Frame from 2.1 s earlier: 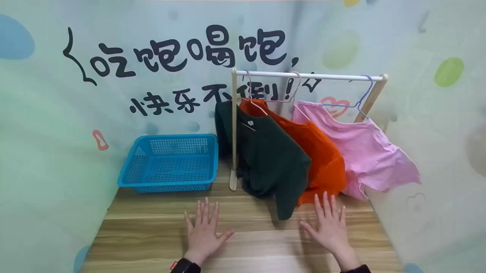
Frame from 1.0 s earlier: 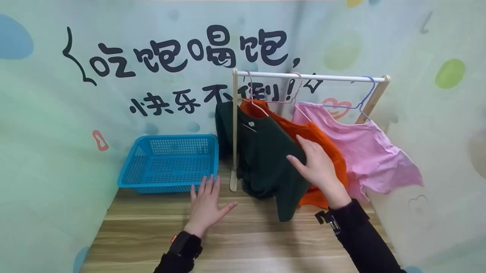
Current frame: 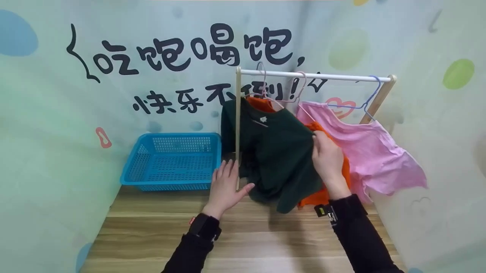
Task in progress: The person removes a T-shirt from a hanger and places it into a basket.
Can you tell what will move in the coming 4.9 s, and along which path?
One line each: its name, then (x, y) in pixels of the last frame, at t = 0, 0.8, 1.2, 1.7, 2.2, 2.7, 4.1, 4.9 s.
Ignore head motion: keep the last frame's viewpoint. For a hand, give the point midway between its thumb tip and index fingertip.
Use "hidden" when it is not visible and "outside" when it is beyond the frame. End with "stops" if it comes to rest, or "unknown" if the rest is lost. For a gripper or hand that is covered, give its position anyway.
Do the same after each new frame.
dark green T-shirt: (276, 158) (293, 171) (300, 176) (302, 183) (298, 185) (290, 186) (273, 185) (263, 198)
pink wire hanger: (267, 101) (288, 120) (295, 132) (288, 145) (271, 157) (262, 163) (242, 153) (248, 171)
left hand: (244, 167) (243, 162) (244, 163) (249, 156) (260, 150) (261, 158) (225, 146) (239, 161)
right hand: (312, 130) (348, 155) (359, 163) (363, 168) (349, 168) (334, 158) (331, 155) (295, 160)

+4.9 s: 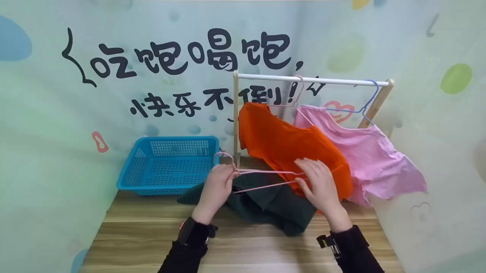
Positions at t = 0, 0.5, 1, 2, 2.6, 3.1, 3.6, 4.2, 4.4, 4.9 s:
dark green T-shirt: (262, 205) (261, 206) (260, 203) (238, 207) (238, 208) (246, 210) stops
pink wire hanger: (247, 177) (249, 182) (259, 178) (306, 141) (297, 122) (286, 111) (268, 120) stops
left hand: (238, 167) (237, 171) (220, 172) (176, 175) (211, 182) (237, 194) (246, 197) (249, 199) (249, 201) (249, 208)
right hand: (294, 165) (296, 180) (310, 181) (357, 166) (355, 146) (329, 128) (312, 133) (309, 144) (304, 153) (291, 180)

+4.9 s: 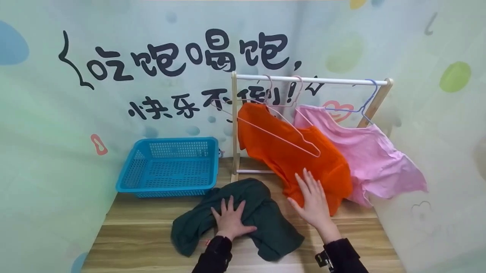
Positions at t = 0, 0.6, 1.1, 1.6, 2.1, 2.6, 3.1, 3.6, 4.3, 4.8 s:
dark green T-shirt: (247, 211) (245, 212) (243, 212) (241, 204) (231, 162) (198, 143) (187, 165) (183, 165) stops
left hand: (250, 209) (247, 214) (240, 214) (233, 197) (215, 165) (185, 143) (184, 160) (191, 166) (211, 173) (224, 179)
right hand: (291, 181) (287, 204) (293, 206) (311, 201) (317, 190) (321, 183) (329, 171) (327, 149) (330, 142) (332, 141)

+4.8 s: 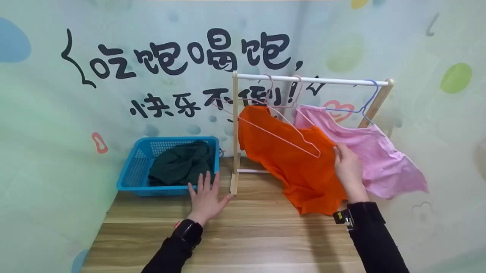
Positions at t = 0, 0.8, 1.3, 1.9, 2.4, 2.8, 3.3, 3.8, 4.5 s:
orange T-shirt: (298, 161) (305, 164) (306, 179) (295, 189) (287, 192) (281, 191) stops
pink wire hanger: (295, 107) (314, 111) (320, 142) (292, 170) (271, 186) (264, 189) (259, 190) (258, 187) (249, 176)
left hand: (224, 178) (238, 185) (234, 194) (234, 195) (245, 190) (255, 183) (258, 183) (254, 179) (237, 170)
right hand: (333, 141) (355, 150) (357, 175) (334, 192) (321, 194) (315, 191) (309, 186) (311, 181) (337, 170)

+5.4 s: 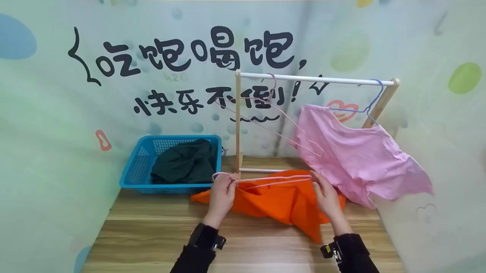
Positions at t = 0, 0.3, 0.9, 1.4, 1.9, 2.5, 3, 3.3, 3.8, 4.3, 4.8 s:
orange T-shirt: (279, 199) (279, 197) (279, 197) (279, 197) (277, 198) (265, 199) (260, 203) stops
pink wire hanger: (251, 182) (254, 184) (256, 187) (259, 185) (277, 177) (307, 155) (337, 138) (351, 132) (351, 125) (336, 110) (322, 121)
left hand: (238, 174) (243, 175) (248, 176) (239, 177) (220, 176) (194, 172) (205, 174) (224, 180) (248, 194) (256, 196) (255, 204)
right hand: (310, 172) (300, 172) (296, 183) (305, 181) (328, 178) (357, 169) (376, 163) (385, 160) (385, 151) (373, 136) (360, 142)

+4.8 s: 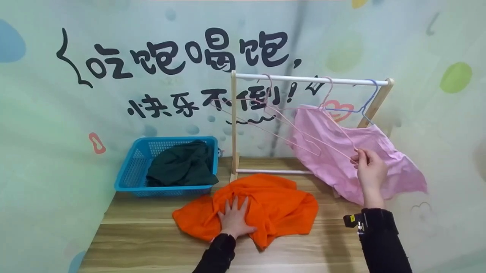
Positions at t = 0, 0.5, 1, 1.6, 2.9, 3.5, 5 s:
orange T-shirt: (255, 208) (254, 208) (252, 210) (251, 203) (164, 134) (174, 161) (169, 162)
left hand: (252, 206) (248, 209) (241, 208) (234, 187) (146, 102) (164, 149) (201, 175)
right hand: (357, 144) (361, 152) (343, 177) (329, 194) (331, 199) (333, 195) (378, 138)

